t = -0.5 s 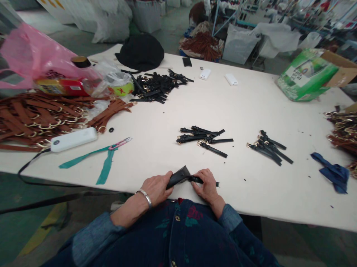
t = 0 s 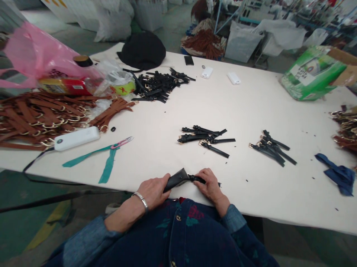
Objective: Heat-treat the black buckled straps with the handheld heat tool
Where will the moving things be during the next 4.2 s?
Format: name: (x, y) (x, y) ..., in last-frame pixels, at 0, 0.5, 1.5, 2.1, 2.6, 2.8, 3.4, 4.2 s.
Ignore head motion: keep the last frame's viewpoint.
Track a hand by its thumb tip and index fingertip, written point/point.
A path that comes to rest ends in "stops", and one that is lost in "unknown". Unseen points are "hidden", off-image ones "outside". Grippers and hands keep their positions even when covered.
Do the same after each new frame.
black handheld heat tool: (176, 179) (175, 181) (181, 174) (192, 179) (187, 178) (195, 180) (189, 178) (175, 175)
left hand: (170, 191)/(169, 183) (169, 191)/(170, 183) (177, 184)/(174, 177) (186, 191)/(186, 181) (181, 187)/(180, 180) (186, 187)/(187, 180) (182, 187)/(183, 179) (172, 186)/(169, 179)
right hand: (195, 182)/(195, 178) (200, 183)/(199, 178) (201, 183)/(198, 177) (202, 185)/(201, 178) (206, 184)/(203, 177) (205, 184)/(203, 177) (205, 184)/(203, 177) (203, 185)/(201, 182)

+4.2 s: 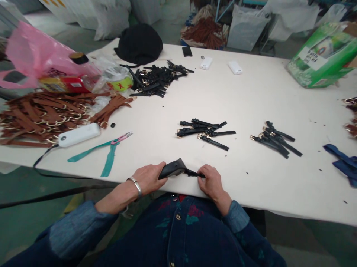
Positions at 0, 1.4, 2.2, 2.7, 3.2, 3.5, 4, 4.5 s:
black handheld heat tool: (172, 168) (172, 188) (191, 180) (190, 182) (180, 186) (190, 181) (172, 188) (169, 191)
black strap with gold buckle: (197, 174) (199, 181) (204, 181) (205, 181) (203, 182) (204, 181) (200, 181) (197, 182)
left hand: (168, 178)/(166, 172) (166, 197)/(165, 191) (184, 193)/(183, 183) (184, 193)/(183, 184) (174, 196)/(172, 188) (183, 194)/(182, 185) (165, 200)/(164, 195) (163, 204)/(163, 196)
right hand: (201, 178)/(198, 175) (200, 185)/(199, 177) (202, 187)/(200, 177) (204, 185)/(200, 178) (203, 185)/(200, 178) (203, 185)/(200, 178) (195, 185)/(196, 179) (194, 178)/(194, 182)

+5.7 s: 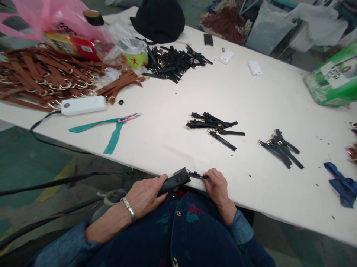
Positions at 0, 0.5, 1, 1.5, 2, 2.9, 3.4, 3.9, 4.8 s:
black handheld heat tool: (175, 181) (179, 182) (179, 174) (180, 169) (180, 168) (183, 168) (177, 168) (183, 162) (180, 160)
black strap with gold buckle: (202, 177) (202, 177) (200, 171) (200, 171) (198, 170) (269, 149) stops
black strap with gold buckle: (222, 140) (222, 140) (222, 140) (222, 140) (222, 140) (222, 140) (208, 150) (202, 162) (205, 163)
left hand: (168, 192)/(167, 186) (172, 195)/(171, 187) (174, 184)/(170, 179) (175, 179)/(172, 172) (175, 177)/(173, 170) (177, 176)/(176, 171) (171, 176)/(171, 171) (177, 171)/(177, 164) (175, 169)/(173, 162)
right hand: (205, 179)/(203, 178) (204, 178)/(202, 177) (202, 178)/(204, 167) (201, 175)/(201, 170) (198, 173)/(198, 167) (239, 148)/(241, 142) (213, 154)/(210, 151) (202, 166)/(201, 158) (204, 165)/(202, 161)

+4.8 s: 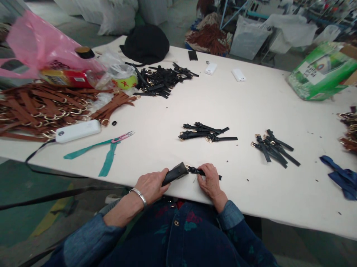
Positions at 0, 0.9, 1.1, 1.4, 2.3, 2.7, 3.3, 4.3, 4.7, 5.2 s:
black handheld heat tool: (175, 174) (177, 173) (177, 173) (177, 173) (177, 171) (178, 170) (180, 168) stops
left hand: (169, 184)/(168, 177) (172, 182)/(170, 176) (172, 183)/(170, 176) (172, 183)/(170, 175) (171, 182)/(170, 174) (173, 179)/(172, 172) (174, 176)/(174, 168) (176, 175)/(175, 167) (174, 174)/(171, 168) (178, 175)/(174, 168)
right hand: (200, 176)/(198, 171) (194, 172)/(194, 174) (194, 168)/(194, 171) (195, 165)/(194, 168) (197, 176)/(196, 168) (197, 173)/(196, 168) stops

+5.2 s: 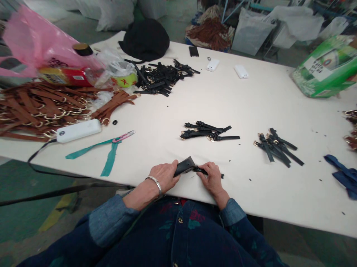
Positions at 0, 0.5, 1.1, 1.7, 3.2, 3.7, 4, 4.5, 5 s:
black handheld heat tool: (184, 166) (179, 168) (190, 179) (197, 179) (193, 178) (184, 172) (194, 176) (178, 175) (182, 168)
black strap with gold buckle: (205, 172) (204, 173) (205, 173) (205, 173) (204, 177) (201, 177) (204, 177) (200, 179) (199, 179)
left hand: (179, 175)/(176, 168) (175, 178)/(172, 170) (178, 186)/(183, 177) (185, 184)/(188, 178) (184, 188)/(184, 179) (178, 183)/(175, 176) (184, 187)/(184, 178) (173, 185)/(169, 178) (177, 178)/(173, 172)
right hand: (199, 173)/(199, 168) (204, 176)/(203, 169) (204, 175)/(203, 170) (203, 176)/(201, 172) (203, 181)/(200, 175) stops

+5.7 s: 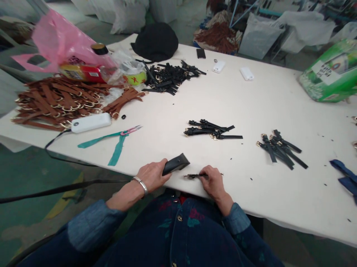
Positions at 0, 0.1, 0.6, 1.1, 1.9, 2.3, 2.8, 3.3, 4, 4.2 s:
black handheld heat tool: (176, 164) (176, 167) (181, 177) (188, 165) (179, 177) (179, 177) (179, 176) (178, 177) (172, 179) (170, 172)
black strap with gold buckle: (201, 175) (202, 174) (205, 175) (204, 175) (206, 175) (205, 175) (202, 176) (275, 144) stops
black strap with gold buckle: (228, 136) (228, 136) (228, 136) (228, 136) (228, 136) (228, 136) (228, 136) (228, 136) (214, 157) (206, 170)
left hand: (171, 174)/(167, 168) (169, 176)/(165, 171) (177, 186)/(173, 179) (184, 175)/(178, 169) (175, 187)/(171, 181) (176, 186)/(172, 181) (175, 184)/(173, 179) (172, 185)/(170, 181) (166, 189)/(163, 187) (164, 183)/(161, 177)
right hand: (202, 177)/(201, 175) (204, 175)/(201, 175) (203, 179)/(201, 179) (203, 178)/(204, 172) (202, 179)/(201, 173) (200, 179)/(199, 175) (197, 181)/(198, 177) (265, 145)/(273, 138) (209, 158)/(208, 153) (199, 171)/(199, 165)

